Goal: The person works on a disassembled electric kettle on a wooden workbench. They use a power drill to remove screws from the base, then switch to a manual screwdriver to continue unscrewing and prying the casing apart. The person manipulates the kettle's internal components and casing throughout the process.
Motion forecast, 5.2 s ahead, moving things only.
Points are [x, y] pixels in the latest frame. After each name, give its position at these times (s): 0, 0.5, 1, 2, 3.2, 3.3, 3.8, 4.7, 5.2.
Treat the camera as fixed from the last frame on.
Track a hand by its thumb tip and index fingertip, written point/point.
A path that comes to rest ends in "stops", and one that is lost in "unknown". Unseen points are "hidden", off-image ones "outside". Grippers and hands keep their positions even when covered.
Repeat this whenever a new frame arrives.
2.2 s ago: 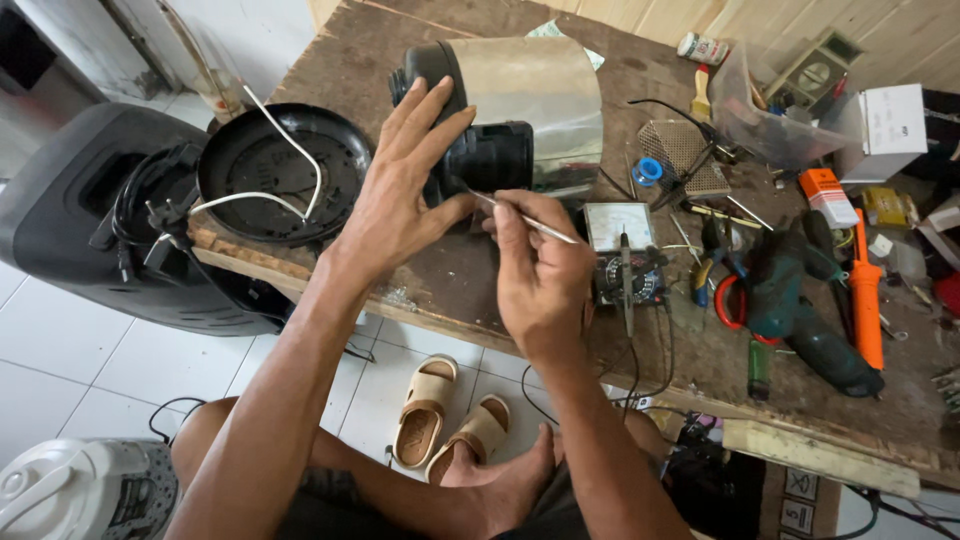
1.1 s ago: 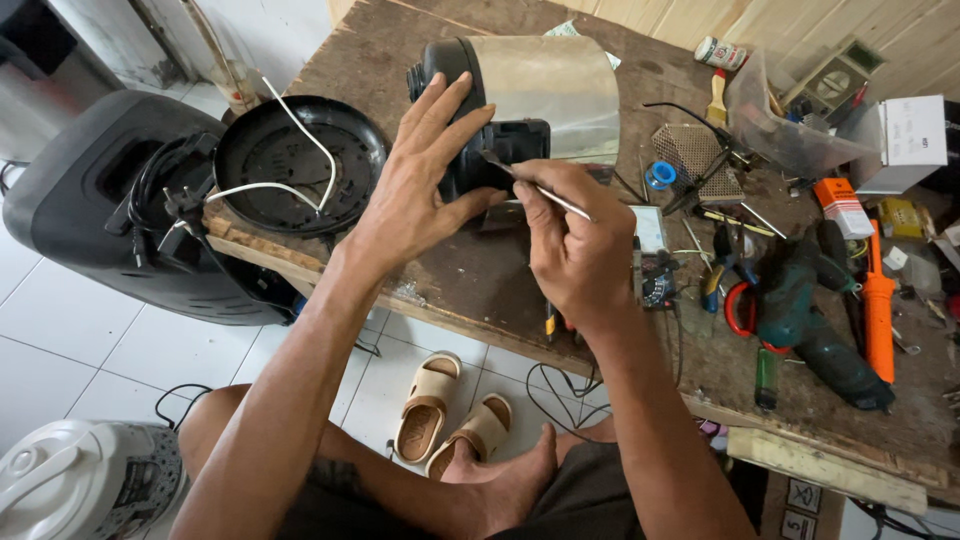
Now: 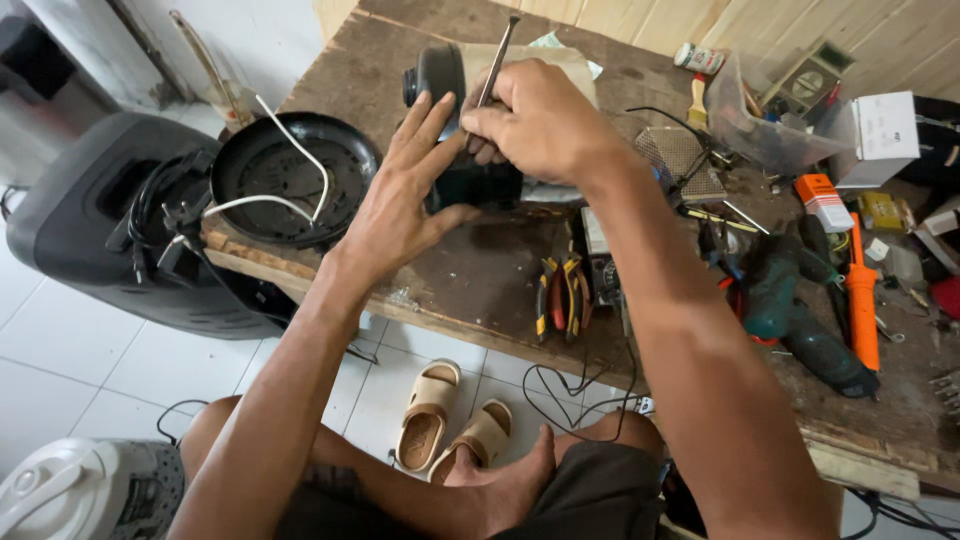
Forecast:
stainless steel electric kettle with black top: [495, 120] [507, 122] [508, 125] [498, 136] [493, 124] [494, 126] [488, 142] [481, 157] [482, 165]
thin metal pry tool: [494, 75] [610, 161] [581, 209] [627, 207] [626, 222] [597, 223] [613, 214] [527, 137] [517, 101]
left hand: [480, 208]/[471, 129] [481, 213]/[481, 125] [482, 218]/[491, 134] [457, 231]/[466, 145] [457, 215]/[416, 111] [463, 214]/[419, 109] [465, 252]/[447, 139] [490, 253]/[426, 146] [483, 269]/[428, 154]
right hand: [466, 116]/[464, 130] [581, 152]/[560, 148] [556, 192]/[548, 179] [594, 191]/[583, 184] [575, 196]/[560, 196] [558, 207]/[546, 191] [580, 202]/[567, 191] [487, 153]/[485, 164] [492, 116]/[493, 126]

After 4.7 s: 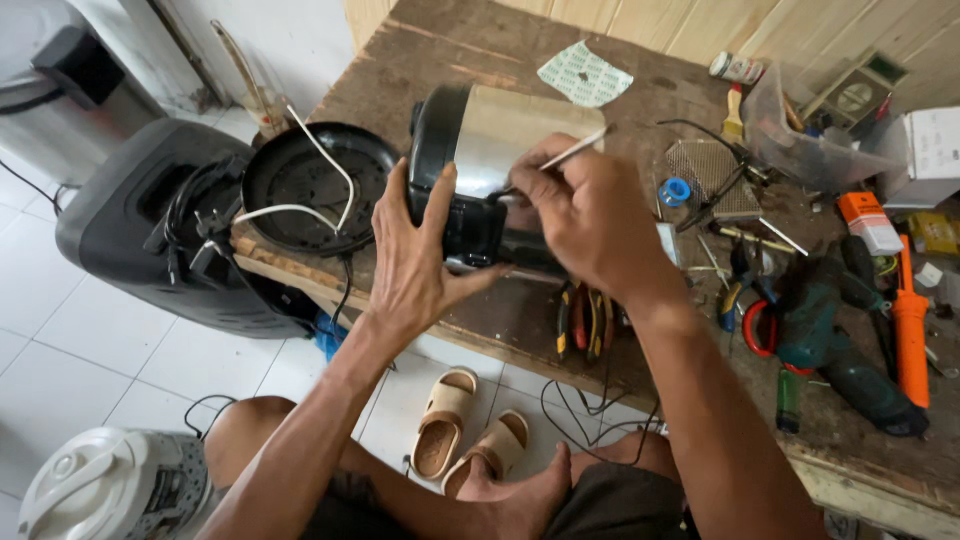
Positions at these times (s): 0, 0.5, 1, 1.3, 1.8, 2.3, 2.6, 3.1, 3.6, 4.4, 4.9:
stainless steel electric kettle with black top: [504, 177] [506, 185] [512, 166] [515, 162] [514, 155] [513, 153] [512, 148] [516, 137] stops
thin metal pry tool: [552, 162] [543, 123] [628, 217] [603, 246] [529, 258] [516, 271] [489, 285] [540, 256] [556, 249] [480, 270] [535, 257]
left hand: [510, 273]/[449, 166] [503, 288]/[451, 174] [490, 256]/[488, 162] [494, 249]/[481, 132] [487, 238]/[482, 130] [495, 216]/[481, 119] [486, 222]/[482, 116] [487, 214]/[483, 100] [517, 214]/[498, 117] [515, 216]/[495, 114] [521, 223]/[501, 125]
right hand: [510, 177]/[508, 188] [517, 138]/[517, 148] [578, 208]/[569, 200] [569, 234]/[562, 217] [505, 242]/[493, 224] [500, 252]/[486, 229] [472, 254]/[469, 245] [526, 238]/[523, 215] [545, 240]/[528, 223] [474, 242]/[478, 242] [520, 245]/[509, 223]

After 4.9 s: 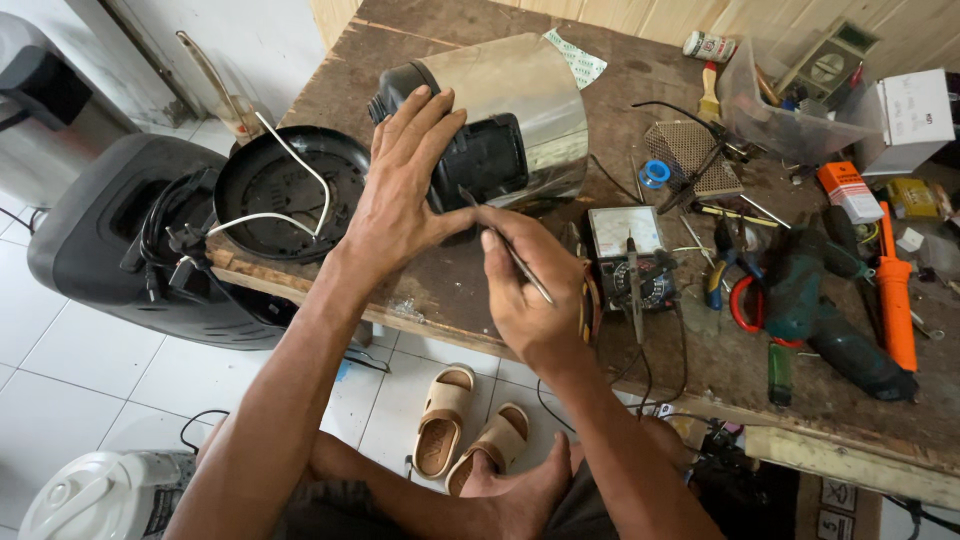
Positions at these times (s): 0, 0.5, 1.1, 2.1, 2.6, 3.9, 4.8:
stainless steel electric kettle with black top: [485, 127] [484, 127] [483, 130] [487, 138] [486, 147] [473, 170] [475, 176]
thin metal pry tool: [507, 247] [460, 252] [575, 276] [583, 303] [586, 303] [554, 257] [555, 281]
left hand: [493, 214]/[465, 115] [483, 201]/[466, 116] [498, 211]/[467, 114] [482, 234]/[458, 133] [491, 246]/[494, 157] [468, 228]/[363, 142] [459, 243]/[361, 159]
right hand: [490, 237]/[477, 215] [456, 229]/[454, 214] [544, 287]/[555, 263] [563, 294]/[553, 287] [565, 296]/[555, 289] [529, 230]/[528, 229] [522, 249]/[524, 240]

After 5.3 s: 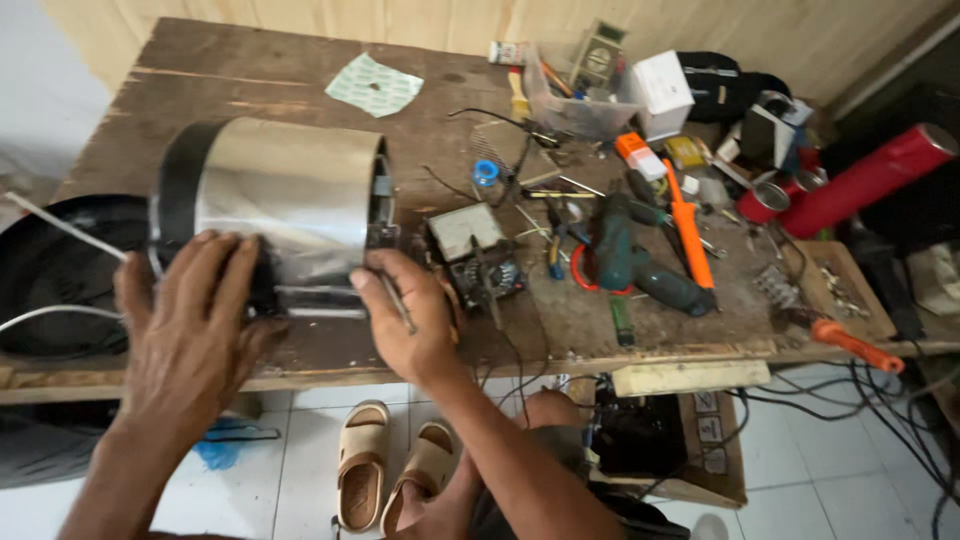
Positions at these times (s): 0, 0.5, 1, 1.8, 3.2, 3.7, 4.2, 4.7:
thin metal pry tool: [393, 297] [396, 293] [414, 276] [431, 277] [462, 269] [385, 258] [360, 260] [373, 212]
left hand: [278, 328]/[250, 245] [283, 330]/[243, 256] [294, 313]/[188, 199] [272, 272]/[153, 193] [257, 236]/[185, 122] [272, 252]/[205, 124] [272, 255]/[212, 126] [263, 261]/[202, 139]
right hand: [358, 274]/[354, 265] [362, 272]/[357, 262] [372, 255]/[369, 248] [389, 263]/[385, 262] [429, 249]/[415, 229] [342, 252]/[331, 231] [315, 246]/[294, 228] [325, 223]/[304, 217]

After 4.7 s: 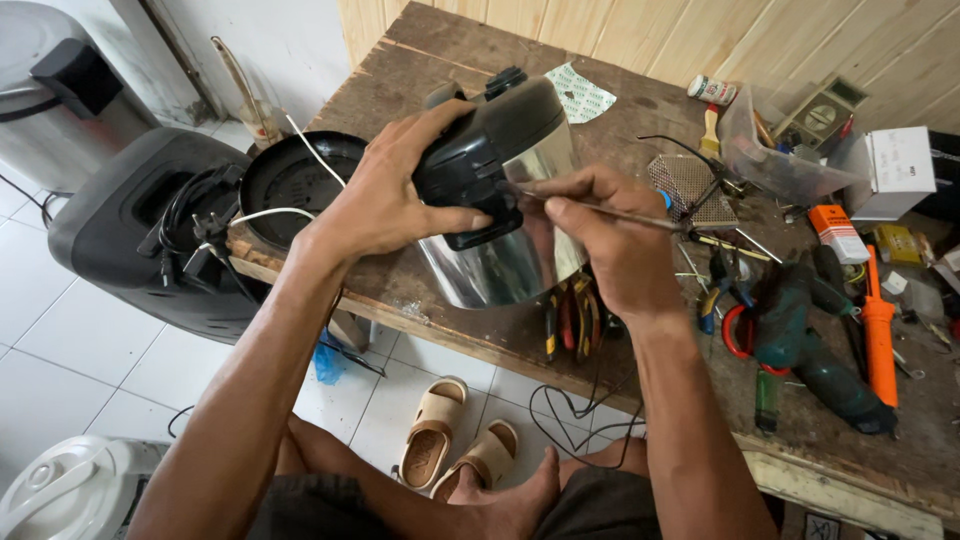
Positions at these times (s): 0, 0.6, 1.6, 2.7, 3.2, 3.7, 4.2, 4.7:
stainless steel electric kettle with black top: [499, 192] [492, 186] [492, 185] [498, 191] [497, 190] [500, 177] [504, 170] [484, 162]
thin metal pry tool: [597, 208] [606, 226] [590, 194] [598, 175] [593, 192] [585, 252] [580, 228] [580, 241]
left hand: [482, 223]/[473, 109] [467, 214]/[457, 109] [473, 206]/[459, 97] [481, 222]/[470, 111] [486, 215]/[471, 108] [492, 181]/[452, 95] [486, 185]/[447, 88] [468, 205]/[402, 93]
right hand: [550, 206]/[535, 196] [562, 217]/[553, 206] [538, 200]/[530, 200] [559, 182]/[556, 180] [576, 191]/[573, 190] [554, 231]/[551, 223] [543, 207]/[531, 193] [538, 226]/[534, 217]

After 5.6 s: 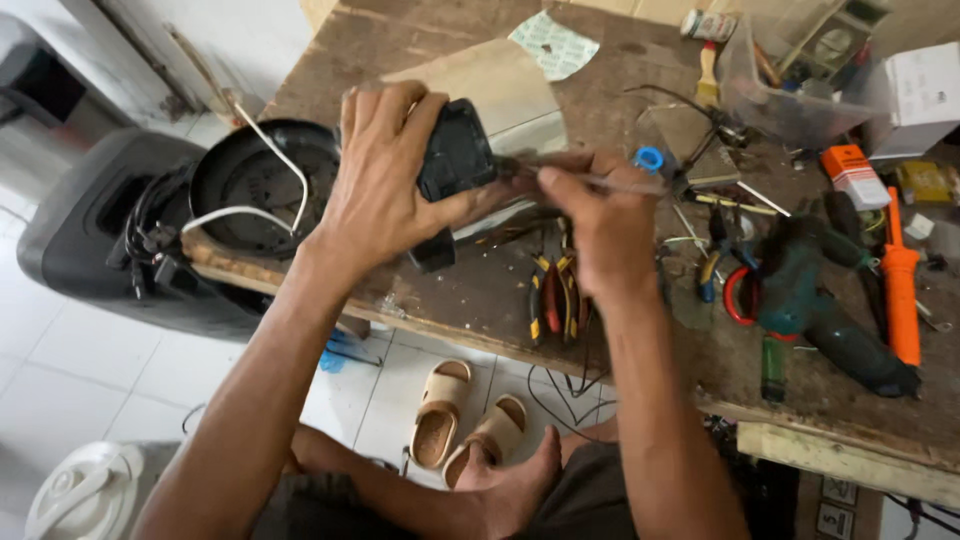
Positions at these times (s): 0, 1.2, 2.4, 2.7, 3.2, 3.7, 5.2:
stainless steel electric kettle with black top: [462, 145] [467, 143] [466, 136] [468, 135] [464, 130] [462, 113] [475, 160]
thin metal pry tool: [593, 180] [600, 187] [556, 215] [557, 237] [529, 217] [551, 190] [527, 240]
left hand: [502, 192]/[446, 101] [501, 221]/[467, 114] [470, 241]/[475, 154] [464, 239]/[467, 131] [470, 215]/[446, 124] [446, 231]/[450, 123] [480, 201]/[468, 100]
right hand: [542, 175]/[541, 167] [543, 183]/[543, 177] [544, 200]/[531, 201] [517, 222]/[513, 204] [502, 203]/[494, 213] [522, 176]/[515, 174] [493, 217]/[491, 211]

